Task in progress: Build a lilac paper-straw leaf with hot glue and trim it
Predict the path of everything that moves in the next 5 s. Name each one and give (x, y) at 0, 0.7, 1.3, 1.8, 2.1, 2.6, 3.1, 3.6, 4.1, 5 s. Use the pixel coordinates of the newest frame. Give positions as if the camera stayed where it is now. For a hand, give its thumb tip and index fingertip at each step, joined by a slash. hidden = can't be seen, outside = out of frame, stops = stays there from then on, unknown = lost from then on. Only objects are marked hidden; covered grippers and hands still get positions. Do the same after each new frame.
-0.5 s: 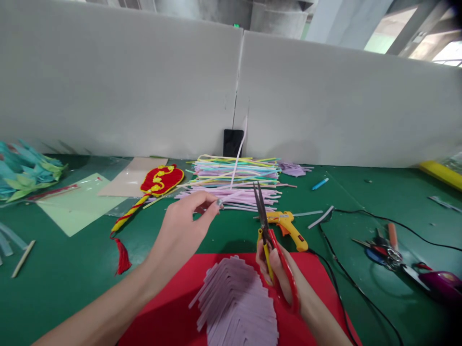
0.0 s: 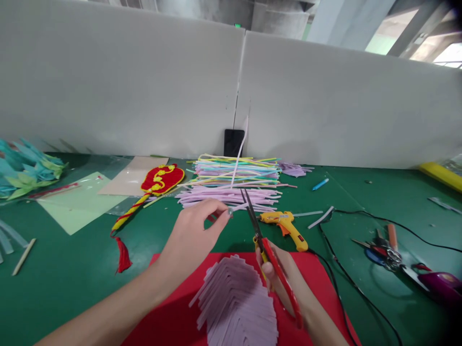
red and yellow scissors: (263, 240) (262, 241) (259, 244) (270, 232) (292, 230) (355, 259) (356, 261) stops
short lilac straw length: (239, 208) (241, 212) (238, 212) (233, 213) (226, 219) (223, 222) (223, 223) (229, 219) (225, 217) (224, 217)
left hand: (227, 213)/(227, 220) (231, 217)/(231, 225) (227, 216)/(228, 223) (223, 217)/(225, 223) (218, 218)/(220, 225) (216, 219)/(218, 227) (217, 220)/(219, 227) (224, 221)/(229, 223) (220, 221)/(227, 217) (219, 220)/(227, 217)
right hand: (258, 259)/(254, 261) (253, 259)/(255, 265) (249, 252)/(255, 266) (265, 237)/(271, 257) (285, 237)/(288, 237) (366, 273)/(369, 271) unknown

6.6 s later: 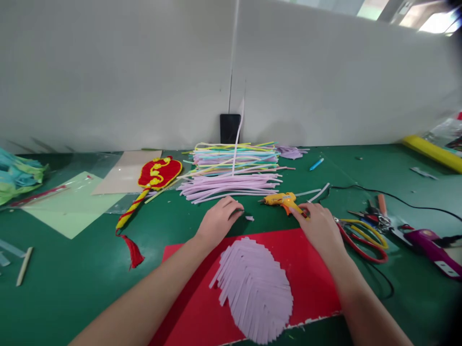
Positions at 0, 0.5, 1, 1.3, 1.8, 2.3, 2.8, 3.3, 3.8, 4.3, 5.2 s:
yellow hot glue gun: (287, 201) (290, 193) (298, 190) (294, 194) (293, 194) (290, 213) (284, 223) stops
left hand: (240, 211)/(243, 211) (246, 221)/(247, 220) (244, 217)/(244, 219) (243, 220)/(243, 221) (244, 215)/(246, 216) (239, 211)/(240, 213) stops
right hand: (292, 207)/(298, 208) (299, 201)/(300, 205) (293, 204)/(298, 208) (286, 207)/(296, 209) (284, 210)/(296, 208) (290, 229)/(294, 215) (288, 237)/(289, 224) (289, 237)/(289, 224) stops

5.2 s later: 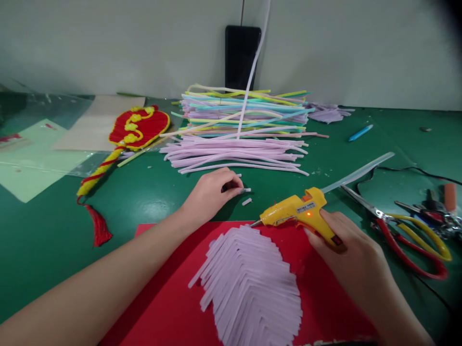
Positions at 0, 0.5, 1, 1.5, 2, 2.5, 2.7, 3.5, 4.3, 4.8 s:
yellow hot glue gun: (303, 210) (319, 204) (320, 204) (320, 204) (320, 204) (320, 204) (320, 203) (321, 202) (325, 201) (324, 201)
tiny lilac straw snippet: (248, 189) (252, 205) (253, 225) (252, 226) (252, 226) (252, 226) (251, 226) (252, 226) hidden hidden
left hand: (241, 190)/(241, 191) (246, 204)/(243, 207) (242, 219)/(246, 225) (240, 220)/(245, 226) (249, 216)/(250, 222) (250, 216)/(251, 222) (250, 217)/(249, 221) (254, 209)/(249, 216) (281, 328)/(271, 248) (278, 325)/(267, 249)
right hand: (312, 230)/(311, 215) (321, 229)/(325, 216) (322, 228)/(328, 216) (321, 229)/(326, 219) (321, 228)/(326, 213) (321, 228)/(326, 214) (320, 228)/(327, 213) (319, 228)/(328, 210) (321, 227)/(330, 220) (322, 227)/(329, 218)

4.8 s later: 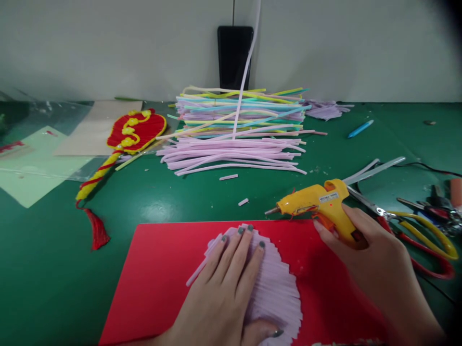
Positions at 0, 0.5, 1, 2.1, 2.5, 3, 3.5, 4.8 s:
yellow hot glue gun: (321, 200) (323, 200) (323, 200) (331, 191) stops
lilac paper-straw leaf: (256, 286) (256, 286) (256, 286) (255, 294) (248, 287) (247, 284) (246, 272) (251, 290)
left hand: (274, 327)/(263, 250) (273, 325)/(262, 251) (276, 324)/(263, 250) (269, 313)/(270, 255) outside/(282, 296) outside/(277, 303) outside/(283, 318) (239, 253)/(250, 223)
right hand: (319, 226)/(326, 217) (320, 227)/(329, 216) (319, 226)/(327, 216) (324, 214)/(331, 206) (322, 212)/(329, 202) (322, 212)/(329, 198) stops

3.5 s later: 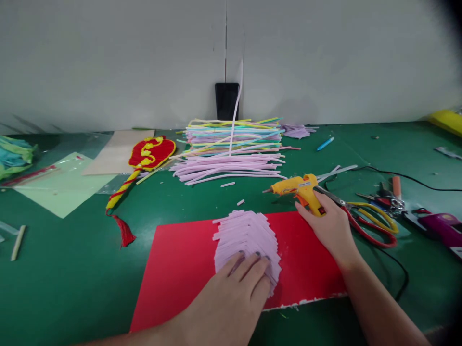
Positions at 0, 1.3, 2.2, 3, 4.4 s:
yellow hot glue gun: (301, 187) (301, 187) (299, 188) (287, 200) (283, 204)
lilac paper-straw leaf: (247, 255) (252, 265) (255, 274) stops
left hand: (264, 311)/(276, 281) (241, 238)/(247, 215) (240, 204)/(238, 204) (232, 208)/(234, 211) (236, 213)/(235, 215)
right hand: (298, 204)/(303, 195) (298, 204)/(302, 194) (298, 204)/(302, 195) (292, 214)/(294, 201) (292, 217)/(291, 202)

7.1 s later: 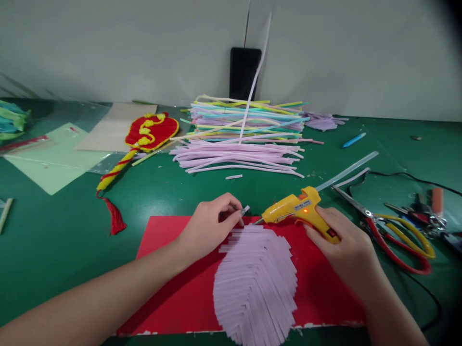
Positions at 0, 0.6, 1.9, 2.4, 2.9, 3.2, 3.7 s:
yellow hot glue gun: (300, 208) (303, 207) (313, 201) (319, 198) (324, 193) (336, 192) (321, 186)
tiny lilac straw snippet: (245, 210) (247, 211) (253, 222) stops
left hand: (238, 213)/(240, 215) (240, 213)/(242, 214) (247, 217)/(252, 220) (249, 221)/(255, 225) (246, 209)/(249, 212) (241, 201)/(246, 210) (240, 203)/(244, 214)
right hand: (311, 225)/(311, 208) (313, 226)/(314, 206) (320, 221)/(321, 201) (323, 219)/(327, 202) (316, 212)/(326, 203) (325, 209)/(344, 198) (311, 194)/(328, 184)

